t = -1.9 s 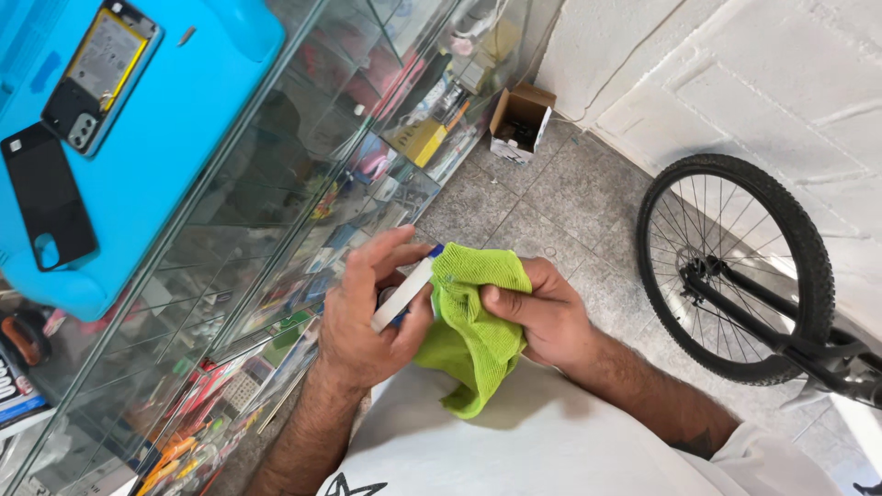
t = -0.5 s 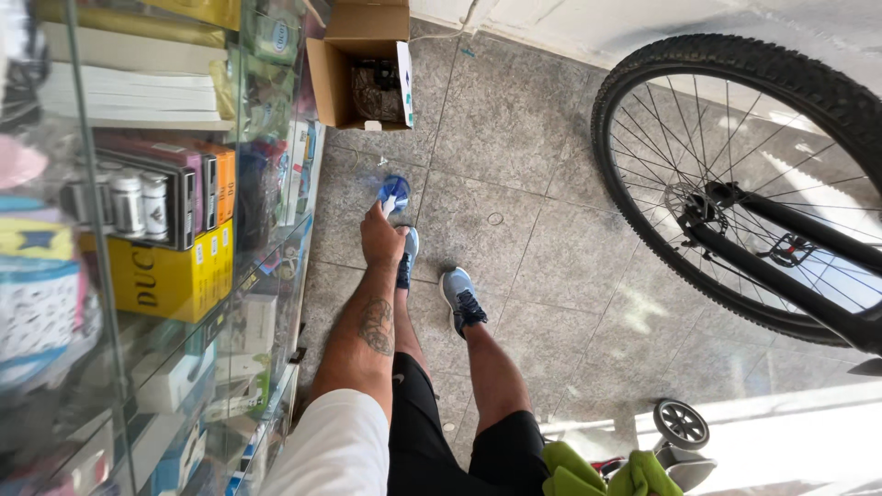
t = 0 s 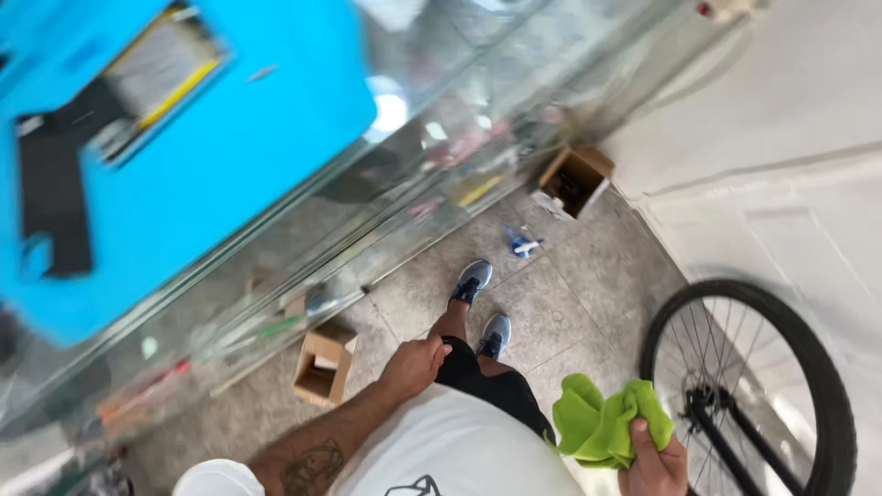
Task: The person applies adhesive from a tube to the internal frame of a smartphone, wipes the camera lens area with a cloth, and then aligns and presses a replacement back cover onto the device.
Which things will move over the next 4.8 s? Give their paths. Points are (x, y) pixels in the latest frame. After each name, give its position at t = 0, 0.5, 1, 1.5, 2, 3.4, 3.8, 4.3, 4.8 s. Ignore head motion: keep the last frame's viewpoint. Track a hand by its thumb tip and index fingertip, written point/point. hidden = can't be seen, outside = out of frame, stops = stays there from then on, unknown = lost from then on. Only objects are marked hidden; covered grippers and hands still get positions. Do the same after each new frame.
green microfiber cloth: (606, 420) (440, 316) (141, 160) (159, 150) (160, 145) (136, 156) (135, 153) (129, 162) (176, 124)
left hand: (449, 356)/(435, 362) (242, 423)/(209, 405) (103, 191)/outside (83, 163)/outside (82, 164)/outside (71, 157)/outside (71, 162)/outside (68, 160)/outside (113, 180)/outside
right hand: (643, 428)/(637, 408) (455, 311)/(451, 279) (151, 151)/(131, 150) (166, 133)/(148, 139) (169, 135)/(150, 137) (137, 138)/(135, 161) (143, 139)/(129, 156) (136, 147)/(126, 165) (188, 121)/(158, 103)

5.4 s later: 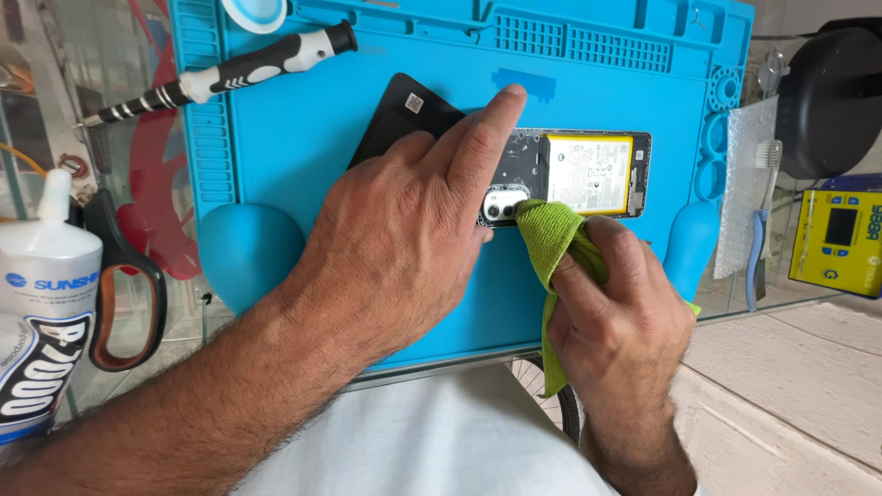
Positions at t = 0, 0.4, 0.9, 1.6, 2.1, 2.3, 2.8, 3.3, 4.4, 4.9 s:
green microfiber cloth: (555, 255) (553, 255) (570, 260) (544, 244) (555, 242) (550, 243) (552, 241) (579, 269) outside (552, 256)
left hand: (484, 241)/(513, 105) (482, 243)/(511, 104) (483, 243)/(512, 107) (490, 234)/(518, 106) (483, 238)/(515, 109) (487, 235)/(516, 111) (484, 235)/(513, 112) (480, 241)/(508, 109) outside/(530, 442) (482, 253)/(503, 94)
right hand: (593, 273)/(552, 241) (590, 277)/(550, 242) (610, 288)/(563, 235) (579, 266)/(539, 225) (592, 270)/(551, 235) (596, 269)/(543, 230) (591, 269)/(544, 230) (626, 299)/(579, 229) outside (599, 269)/(565, 266)

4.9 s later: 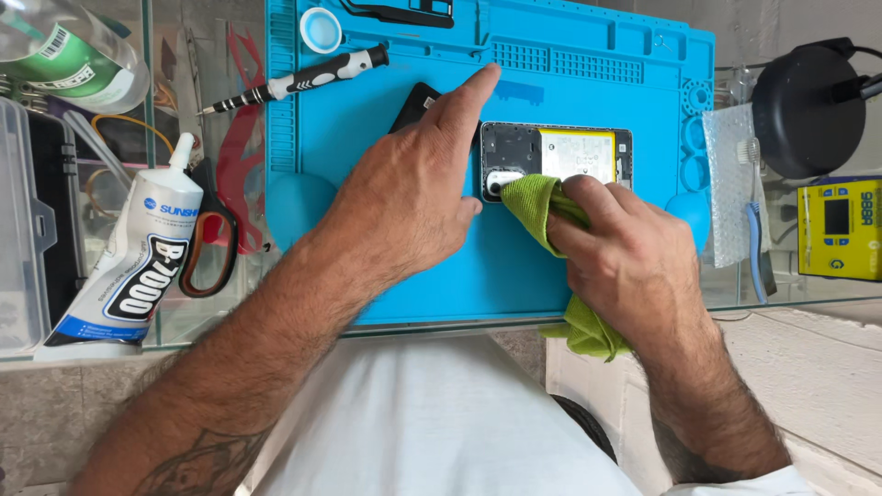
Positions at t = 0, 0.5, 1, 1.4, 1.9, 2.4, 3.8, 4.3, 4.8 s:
green microfiber cloth: (549, 227) (535, 217) (537, 215) (532, 212) (583, 302) (559, 297) (557, 264) (553, 280) (560, 289)
left hand: (486, 220)/(492, 78) (470, 203)/(491, 78) (486, 214)/(491, 80) (485, 211)/(491, 81) (473, 226)/(486, 87) (531, 371)/(559, 259) (465, 177)/(477, 157) (471, 164)/(496, 99) (468, 163)/(497, 100)
right hand: (591, 238)/(559, 234) (583, 220)/(550, 226) (594, 224)/(561, 228) (587, 233)/(552, 222) (608, 321)/(582, 308) (565, 361)/(589, 362) (583, 231)/(534, 199) (559, 223)/(508, 211) (570, 217)/(502, 214)

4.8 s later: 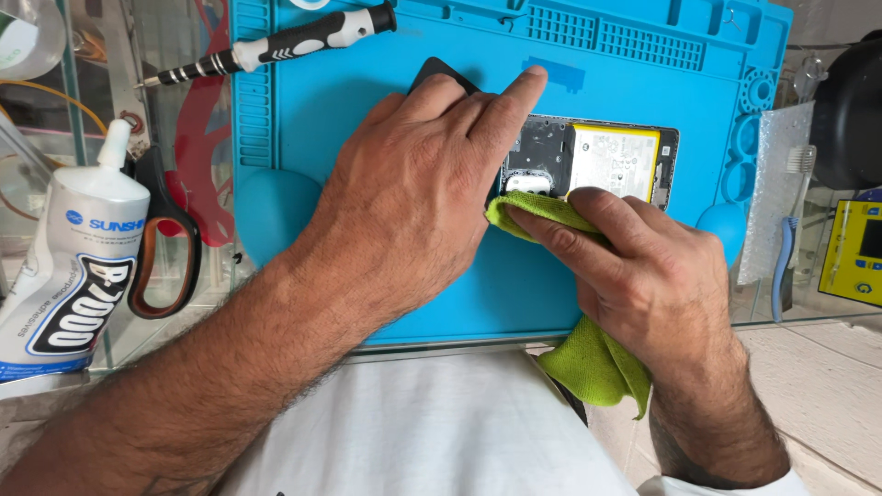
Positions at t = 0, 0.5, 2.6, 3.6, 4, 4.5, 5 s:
green microfiber cloth: (590, 338) (622, 327) outside (121, 448) stops
phone back cover, silver outside and black inside: (438, 73) (438, 73) (675, 144) (607, 407) (633, 296) (619, 183) (618, 171)
left hand: (485, 162)/(532, 85) (496, 224)/(525, 83) outside (521, 430)/(481, 450) (548, 400)/(513, 325) (540, 278)/(604, 110) (518, 260)/(572, 104)
right hand: (598, 230)/(519, 222) (675, 244)/(607, 217) (750, 182)/(748, 123) (618, 430)/(666, 391) (651, 346)/(716, 278) (656, 253)/(673, 192) (656, 240)/(670, 179)

